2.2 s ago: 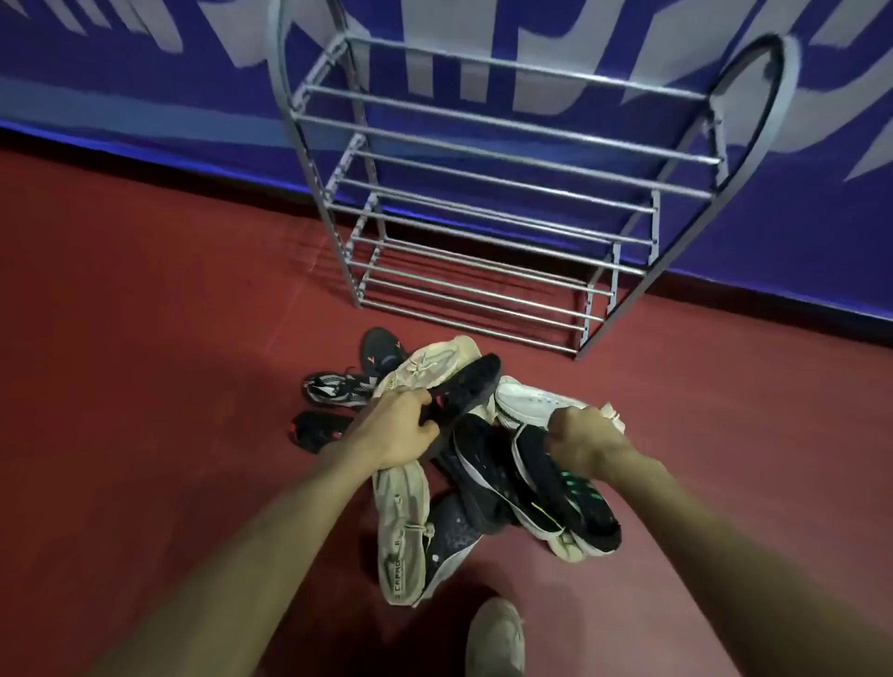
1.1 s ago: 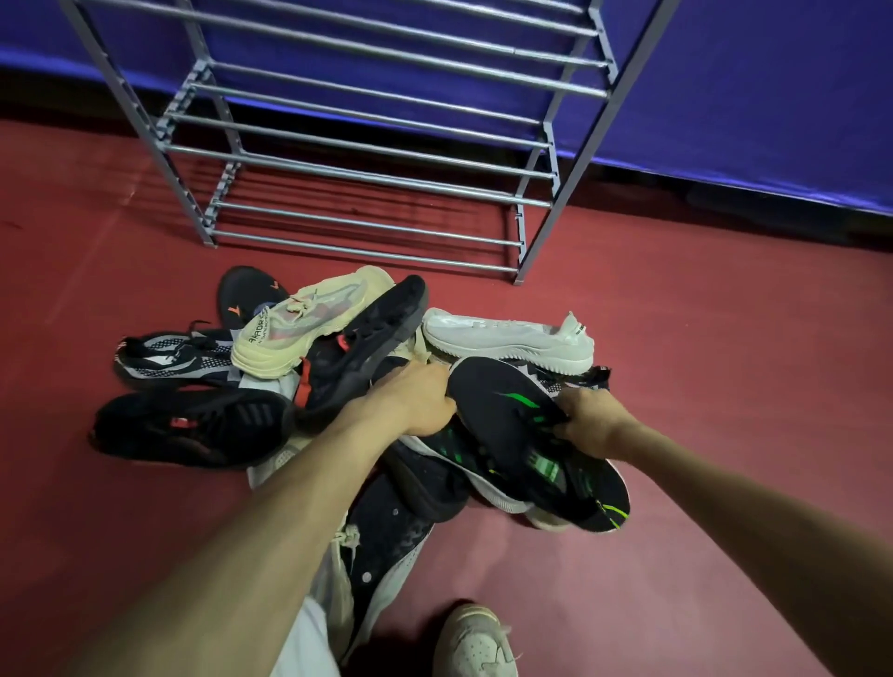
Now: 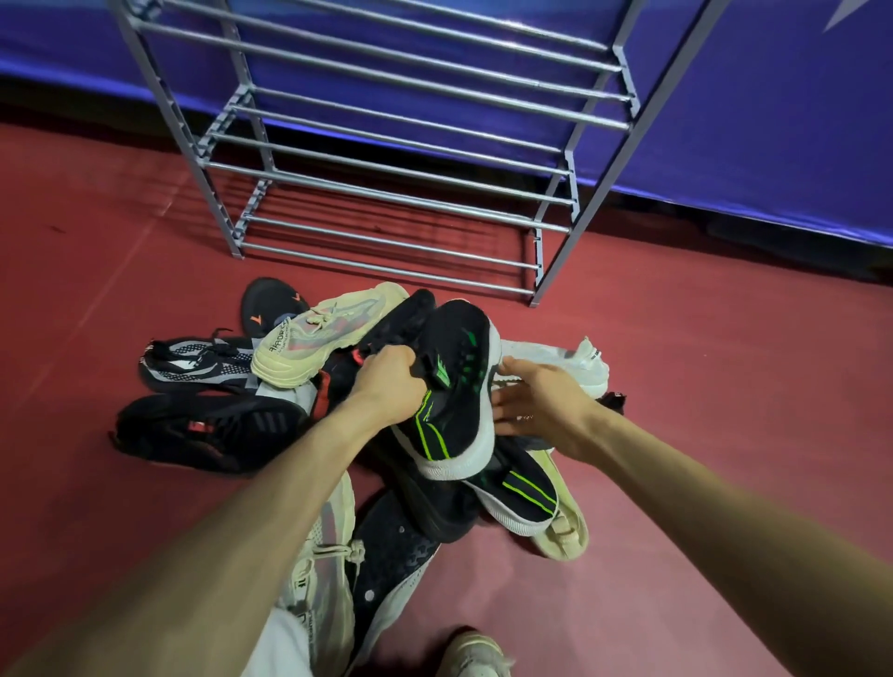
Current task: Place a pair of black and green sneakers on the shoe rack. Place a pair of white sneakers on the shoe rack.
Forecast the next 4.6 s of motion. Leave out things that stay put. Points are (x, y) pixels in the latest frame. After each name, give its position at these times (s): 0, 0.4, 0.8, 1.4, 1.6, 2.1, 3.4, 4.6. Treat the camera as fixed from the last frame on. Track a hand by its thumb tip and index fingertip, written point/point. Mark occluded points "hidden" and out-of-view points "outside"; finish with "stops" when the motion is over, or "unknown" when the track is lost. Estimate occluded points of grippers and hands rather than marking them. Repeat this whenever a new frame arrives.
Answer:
black and green sneaker: (453, 391) (502, 387) (509, 389) (564, 331) (555, 275) (524, 204) (544, 190) (544, 190)
black and green sneaker: (509, 484) (509, 484) (472, 445) (471, 376) (421, 273) (460, 182) (482, 170) (482, 170)
white sneaker: (555, 366) (555, 366) (555, 366) (555, 366) (555, 366) (555, 366) (511, 339) (463, 319)
left hand: (403, 388)/(405, 384) (475, 448)/(455, 484) (479, 488)/(480, 494) (450, 349)/(439, 372) (411, 278)/(402, 300) (426, 195)/(423, 210) (483, 336)/(478, 357) (473, 346)/(486, 345)
right hand: (500, 367)/(481, 381) (540, 397)/(527, 383) (553, 392)/(536, 378) (615, 323)/(600, 308) (614, 270)/(594, 264) (573, 209)/(566, 197) (561, 328)/(555, 299) (503, 336)/(491, 346)

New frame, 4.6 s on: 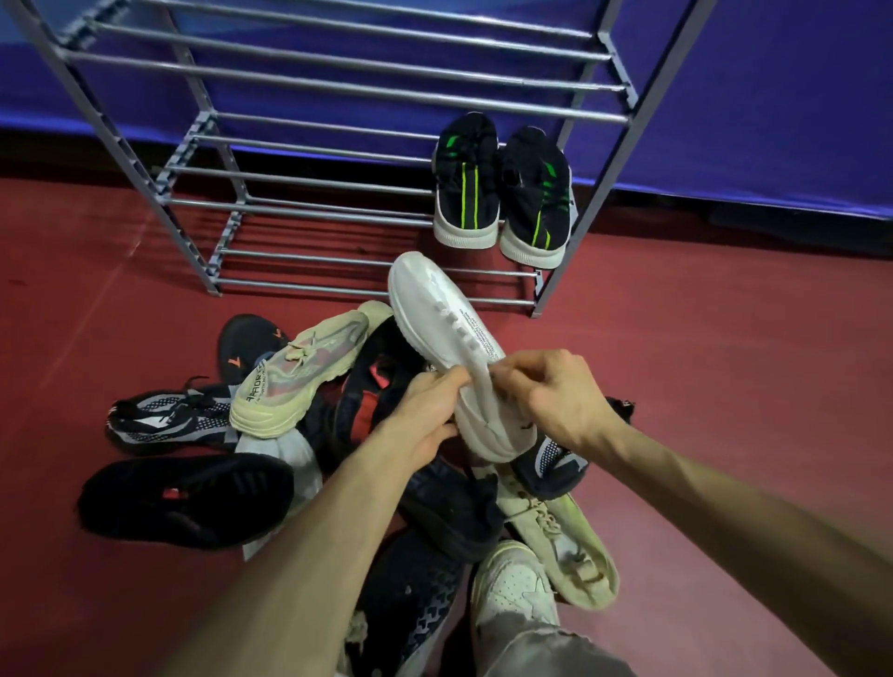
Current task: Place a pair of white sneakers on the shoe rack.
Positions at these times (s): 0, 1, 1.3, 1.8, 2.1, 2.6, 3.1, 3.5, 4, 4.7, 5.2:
white sneaker: (458, 355) (557, 372) (522, 355) (506, 357) (516, 351) (425, 345) (363, 367) (379, 374) (428, 374) (459, 332) (460, 333)
white sneaker: (286, 458) (286, 458) (286, 458) (286, 458) (286, 458) (286, 458) (256, 461) (229, 464) (309, 442) (338, 372) (371, 374)
left hand: (473, 379)/(487, 376) (508, 439)/(500, 455) (485, 457)/(483, 458) (499, 497)/(519, 491) (510, 484)/(513, 482) (423, 428)/(404, 448) (277, 451)/(298, 432) (254, 452)/(275, 452) (300, 378)/(227, 370) (267, 344)/(291, 366) (384, 397)/(378, 399)
right hand: (505, 369)/(492, 380) (606, 391)/(599, 415) (569, 376)/(565, 391) (559, 404)/(550, 404) (565, 409)/(559, 403) (486, 404)/(479, 402) (421, 407)/(423, 410) (435, 407)/(437, 413) (473, 407)/(474, 424) (499, 367)/(490, 392) (490, 370)/(485, 380)

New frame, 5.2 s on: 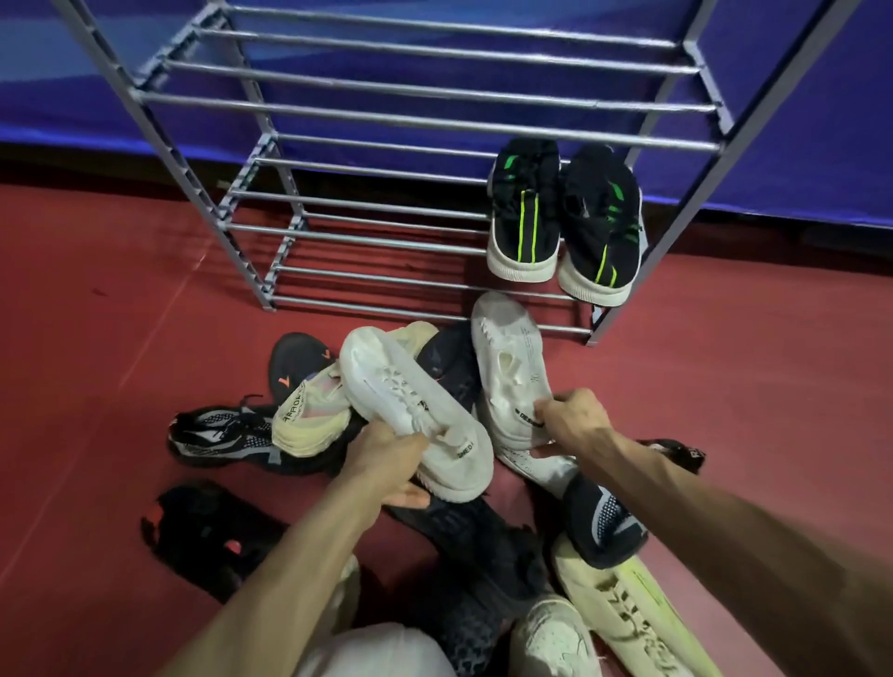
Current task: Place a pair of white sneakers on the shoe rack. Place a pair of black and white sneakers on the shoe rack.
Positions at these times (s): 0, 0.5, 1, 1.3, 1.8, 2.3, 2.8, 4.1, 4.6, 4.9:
white sneaker: (511, 371) (562, 328) (563, 313) stops
white sneaker: (416, 413) (479, 292) (516, 308) stops
black and white patterned sneaker: (611, 516) (611, 516) (611, 516) (611, 516) (625, 502) (577, 482) (420, 418) (411, 304) (434, 208) (441, 206)
black and white patterned sneaker: (230, 436) (230, 436) (230, 436) (230, 436) (230, 436) (230, 436) (263, 438) (249, 486) (215, 424) (308, 294)
left hand: (428, 437)/(421, 437) (455, 293)/(454, 307) (499, 315)/(487, 316) (524, 337)/(507, 329) (515, 476)/(511, 482) (417, 450)/(421, 461) (243, 443)/(221, 411) (193, 509)/(163, 492) (168, 390)/(148, 434) unknown
right hand: (541, 411)/(535, 421) (582, 335)/(576, 336) (574, 338)/(570, 330) (596, 378)/(581, 361) (622, 494)/(594, 473) (548, 438)/(551, 436) (441, 449)/(453, 441) (439, 361)/(427, 338) (455, 238)/(450, 240) unknown

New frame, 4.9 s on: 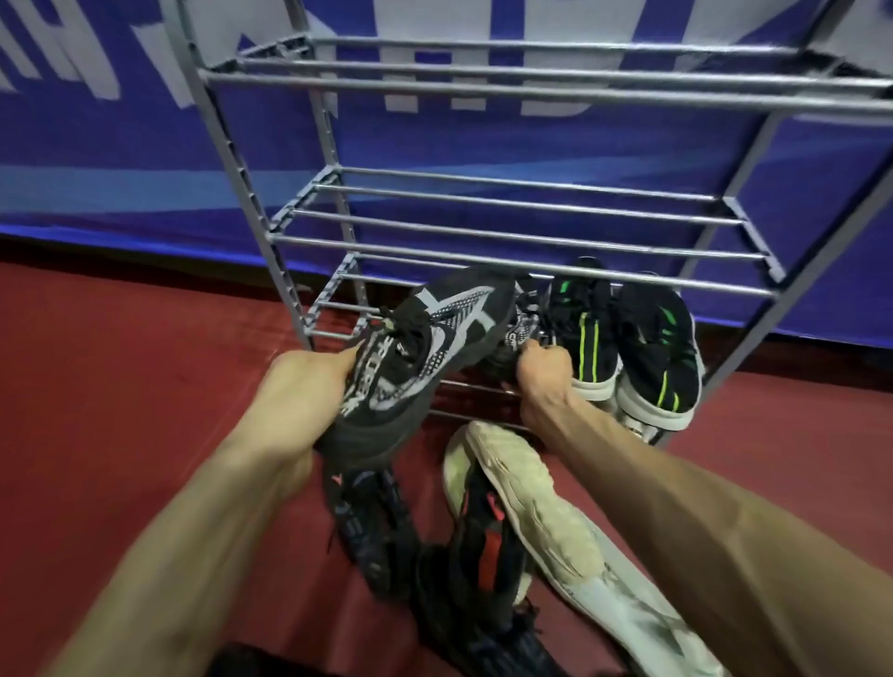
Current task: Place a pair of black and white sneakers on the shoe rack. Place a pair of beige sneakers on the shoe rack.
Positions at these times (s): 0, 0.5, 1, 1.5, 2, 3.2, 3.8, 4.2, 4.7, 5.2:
black and white patterned sneaker: (396, 411) (466, 297) (450, 303) (450, 310) stops
beige sneaker with pink accents: (533, 503) (533, 503) (533, 503) (533, 503) (533, 503) (543, 517) (491, 514) (491, 533) (459, 563) (413, 542)

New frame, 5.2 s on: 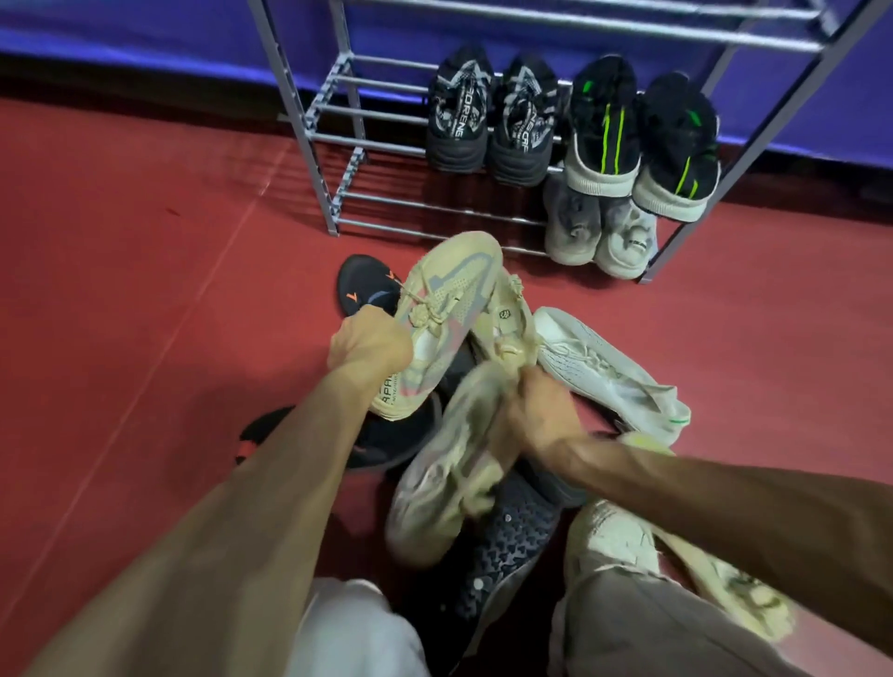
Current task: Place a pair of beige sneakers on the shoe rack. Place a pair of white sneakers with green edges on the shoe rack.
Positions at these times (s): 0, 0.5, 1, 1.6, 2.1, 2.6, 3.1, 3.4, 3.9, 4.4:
beige sneaker with pink accents: (435, 324) (450, 338) (459, 335) (457, 256) (461, 208) stops
beige sneaker with pink accents: (449, 465) (532, 370) (521, 347) (521, 256) (514, 225) (526, 219) stops
white sneaker with green trim: (610, 374) (610, 374) (610, 374) (610, 374) (610, 374) (610, 374) (610, 374) (612, 359) (595, 308) (494, 330)
left hand: (386, 330)/(376, 330) (414, 342)/(397, 344) (441, 344)/(435, 358) (440, 247)/(442, 265) (457, 204)/(437, 219) (466, 246)/(448, 227) (490, 319)/(504, 318) (490, 344)/(505, 348) (556, 340)/(546, 369) (472, 364)/(464, 392)
right hand: (511, 383)/(512, 386) (541, 373)/(543, 399) (538, 370)/(537, 378) (547, 265)/(544, 279) (544, 231)/(537, 241) (537, 257)/(530, 241) (626, 342)/(626, 343) (630, 365)/(642, 379) (628, 334)/(617, 343) (543, 430)/(533, 430)

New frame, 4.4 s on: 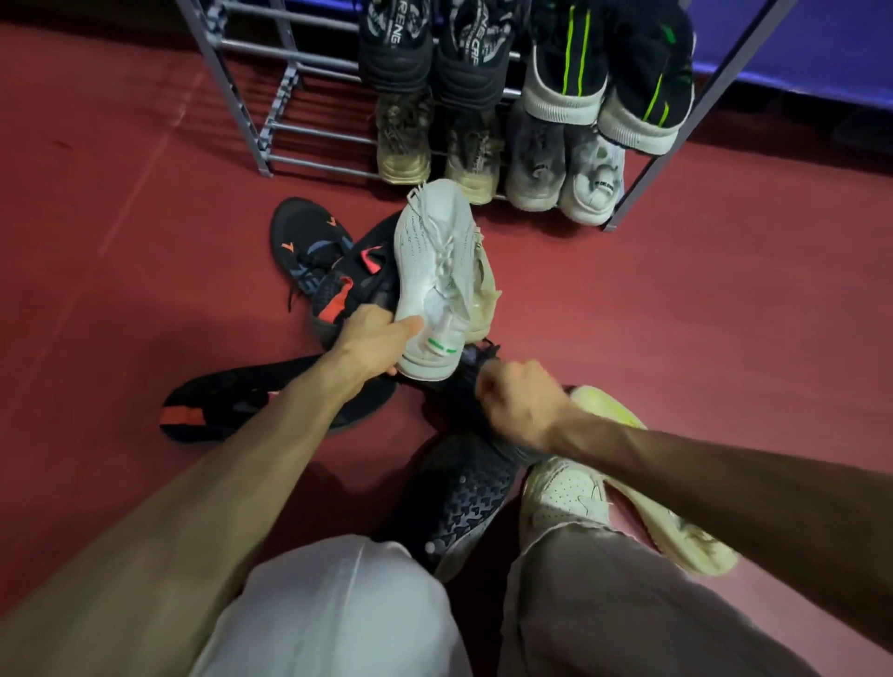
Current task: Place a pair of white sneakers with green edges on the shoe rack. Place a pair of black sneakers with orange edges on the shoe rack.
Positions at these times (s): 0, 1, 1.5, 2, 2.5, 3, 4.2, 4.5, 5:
white sneaker with green trim: (435, 279) (428, 272) (414, 223) (414, 282) (433, 299) (407, 10) outside outside outside
white sneaker with green trim: (458, 503) (456, 445) (503, 330) (524, 322) (523, 323) (556, 88) outside outside outside
black sneaker with orange marks: (467, 391) (531, 289) (577, 317) (577, 317) (577, 317) (577, 317) (577, 317) (577, 317) (571, 343)
left hand: (417, 320)/(409, 350) (401, 331)/(416, 333) (389, 282)/(393, 296) (384, 319)/(374, 338) (393, 317)/(384, 334) (344, 62)/(334, 137) outside outside (493, 331)/(508, 300)
right hand: (494, 389)/(485, 389) (537, 366)/(525, 373) (567, 261)/(543, 209) (537, 408)/(537, 420) (548, 373)/(549, 392) (691, 56)/(703, 122) outside outside (727, 276)/(717, 261)

